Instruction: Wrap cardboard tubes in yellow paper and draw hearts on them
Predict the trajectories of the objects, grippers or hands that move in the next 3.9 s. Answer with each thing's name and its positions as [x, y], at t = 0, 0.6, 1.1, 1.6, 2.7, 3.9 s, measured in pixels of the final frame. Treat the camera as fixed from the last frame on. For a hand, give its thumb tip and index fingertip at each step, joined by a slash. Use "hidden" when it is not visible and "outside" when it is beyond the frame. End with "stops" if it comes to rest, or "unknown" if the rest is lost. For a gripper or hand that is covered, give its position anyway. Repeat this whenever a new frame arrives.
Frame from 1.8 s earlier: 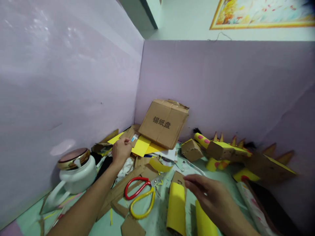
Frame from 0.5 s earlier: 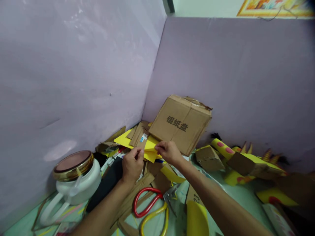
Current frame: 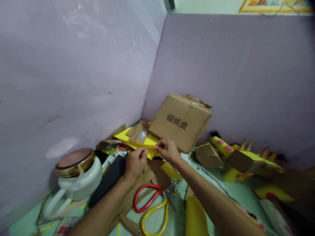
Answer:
left hand: [146, 151]/[148, 153] [144, 151]/[146, 158] [144, 149]/[145, 157] [143, 146]/[144, 155] [144, 147]/[144, 156] [146, 137]/[147, 145]
right hand: [154, 147]/[154, 148] [144, 147]/[149, 148] [146, 145]/[146, 148] [145, 149]/[147, 150] [146, 149]/[147, 151] [151, 142]/[151, 143]

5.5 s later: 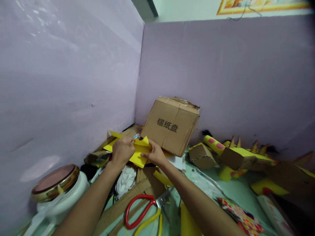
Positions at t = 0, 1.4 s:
large yellow paper sheet: [139, 144] [246, 172]
left hand: [132, 141]/[134, 142] outside

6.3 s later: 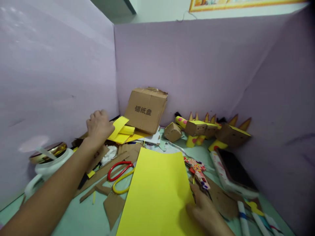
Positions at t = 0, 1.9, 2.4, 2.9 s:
yellow-wrapped cardboard tube: hidden [94, 138] [115, 145] [144, 156]
rectangular yellow paper offcut: [118, 128] [115, 136] stops
left hand: [114, 121]/[109, 118] [118, 143]/[118, 135] [103, 133]/[93, 124] [134, 146]/[130, 135]

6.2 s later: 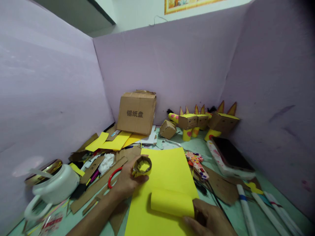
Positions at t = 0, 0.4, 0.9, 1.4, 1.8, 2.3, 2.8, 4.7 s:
yellow-wrapped cardboard tube: [172, 203] [173, 197] [181, 195] [179, 194] [173, 215] [176, 216] [176, 227] [184, 193]
yellow-wrapped cardboard tube: [142, 168] [144, 170] [148, 171] [147, 171] [172, 186] [171, 191] [178, 199] [165, 186]
left hand: [147, 176]/[147, 159] [148, 173]/[147, 160] [153, 174]/[148, 161] [154, 175]/[151, 165] [173, 189]/[172, 170] [150, 186]/[155, 175] [154, 202]/[161, 180] [156, 195]/[164, 171]
right hand: [185, 215]/[189, 221] [189, 205]/[192, 211] [190, 211]/[189, 212] [188, 209]/[190, 208] [191, 219]/[194, 220] [202, 207]/[194, 188] [198, 222]/[193, 190] [174, 210]/[174, 185]

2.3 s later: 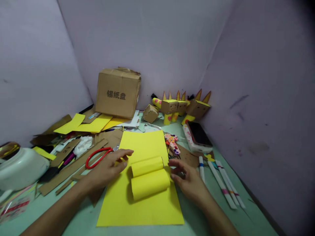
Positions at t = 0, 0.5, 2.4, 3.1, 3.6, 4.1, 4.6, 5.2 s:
yellow-wrapped cardboard tube: [151, 184] [150, 192] [159, 166] [159, 165] [159, 166] [159, 165] [157, 167] [162, 170]
yellow-wrapped cardboard tube: [147, 166] [153, 171] [142, 162] [142, 164] [142, 165] [142, 165] [147, 135] [160, 143]
left hand: [129, 163]/[134, 154] [132, 176]/[140, 158] [133, 170]/[142, 150] [147, 180]/[148, 171] [149, 181]/[149, 172] [150, 183]/[150, 172] [157, 151]/[156, 145] [172, 162]/[165, 150]
right hand: [171, 175]/[167, 162] [167, 186]/[166, 164] [149, 179]/[151, 161] [148, 181]/[147, 172] [148, 179]/[147, 167] [148, 180]/[147, 167] [151, 180]/[149, 162] [155, 179]/[162, 144]

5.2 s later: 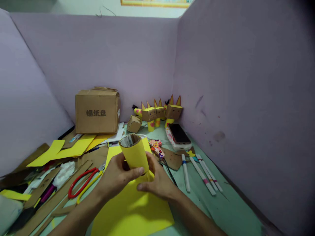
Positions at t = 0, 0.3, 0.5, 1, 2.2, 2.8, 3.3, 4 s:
yellow-wrapped cardboard tube: [144, 178] [141, 185] [140, 183] [149, 175] [135, 194] [138, 195] [122, 165] [112, 164]
yellow-wrapped cardboard tube: [134, 154] [139, 154] [142, 157] [144, 159] [141, 158] [140, 161] [152, 157] [131, 190]
left hand: [146, 168]/[144, 158] [148, 172]/[147, 157] [143, 182]/[139, 154] [154, 192]/[155, 173] [146, 193]/[147, 180] [147, 197]/[151, 183] [126, 152]/[129, 153] [119, 156]/[120, 148]
right hand: [137, 189]/[142, 153] [127, 168]/[137, 136] [131, 161]/[135, 148] [136, 166]/[139, 151] [129, 161]/[134, 156] [129, 168]/[133, 164] [141, 166]/[143, 156] [120, 199]/[125, 179]

